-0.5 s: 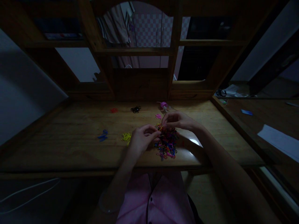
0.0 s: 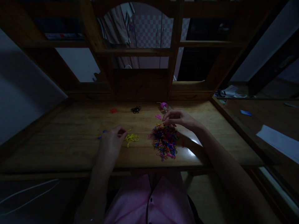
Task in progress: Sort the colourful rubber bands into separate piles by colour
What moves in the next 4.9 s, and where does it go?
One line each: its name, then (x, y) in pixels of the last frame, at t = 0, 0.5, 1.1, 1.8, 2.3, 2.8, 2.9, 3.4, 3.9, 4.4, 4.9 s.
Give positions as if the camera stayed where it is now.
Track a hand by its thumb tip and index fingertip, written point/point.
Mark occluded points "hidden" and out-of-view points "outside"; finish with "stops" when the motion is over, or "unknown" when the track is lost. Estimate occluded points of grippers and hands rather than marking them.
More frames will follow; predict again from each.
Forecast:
red rubber band: (183, 145) (183, 145) hidden hidden hidden hidden (124, 111) (121, 113) (117, 115) stops
black rubber band: hidden hidden hidden hidden hidden hidden hidden hidden (165, 121) (143, 109) (144, 110)
red rubber band: (163, 123) (162, 124) (127, 113) (114, 115) stops
left hand: (127, 133)/(127, 133) (148, 129)/(146, 128) (127, 114)/(128, 113) (187, 150)/(191, 150) (186, 147)/(191, 149) (141, 121)/(144, 120) (125, 113)/(127, 112) (136, 114)/(137, 113) (163, 120)/(165, 120) (142, 110)/(142, 109) (166, 122)/(168, 120)
right hand: (167, 123)/(165, 121) (165, 125)/(164, 123) (166, 122)/(163, 122) (181, 103)/(178, 105) (175, 108)/(172, 110) (171, 122)/(170, 121) (171, 124)/(170, 123) (170, 126)/(170, 123) (167, 120)/(167, 120) (167, 122)/(169, 121) (166, 122)/(166, 122)

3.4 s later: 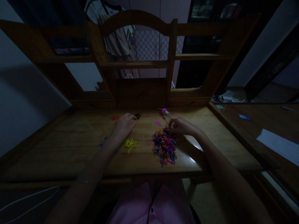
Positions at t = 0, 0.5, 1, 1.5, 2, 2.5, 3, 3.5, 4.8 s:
black rubber band: hidden (164, 127) (143, 116) (144, 117) (144, 117) (144, 117) hidden hidden hidden
red rubber band: hidden hidden hidden (165, 128) (118, 118) hidden hidden hidden hidden
left hand: (136, 121)/(138, 120) (163, 126)/(164, 126) (142, 116)/(142, 115) (165, 128)/(167, 126) (119, 117)/(117, 117) (116, 120)/(117, 113) (144, 122)/(149, 121) (157, 131)/(163, 129) (161, 131)/(161, 128)
right hand: (170, 132)/(169, 129) (166, 126)/(166, 126) (167, 128)/(169, 127) (165, 128)/(165, 128) (166, 120)/(166, 121) (167, 121)/(167, 122) (167, 120)/(168, 122) (168, 126)/(167, 126) (164, 132)/(163, 131)

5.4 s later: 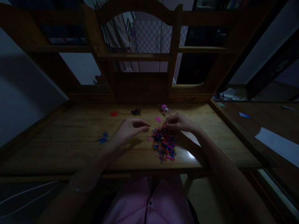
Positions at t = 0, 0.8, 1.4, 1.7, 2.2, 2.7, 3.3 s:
red rubber band: (163, 127) (162, 121) (123, 116) (113, 111) hidden hidden hidden
left hand: (148, 129)/(150, 128) (106, 137)/(107, 135) (98, 161)/(101, 156) (100, 160)/(102, 156) (133, 158)/(137, 155) (160, 157)/(164, 156) (155, 150)/(156, 153)
right hand: (166, 127)/(164, 127) (165, 121)/(164, 121) (126, 116)/(127, 116) (114, 110)/(118, 109) (172, 130)/(171, 133) (175, 161)/(172, 158) (175, 151)/(173, 152)

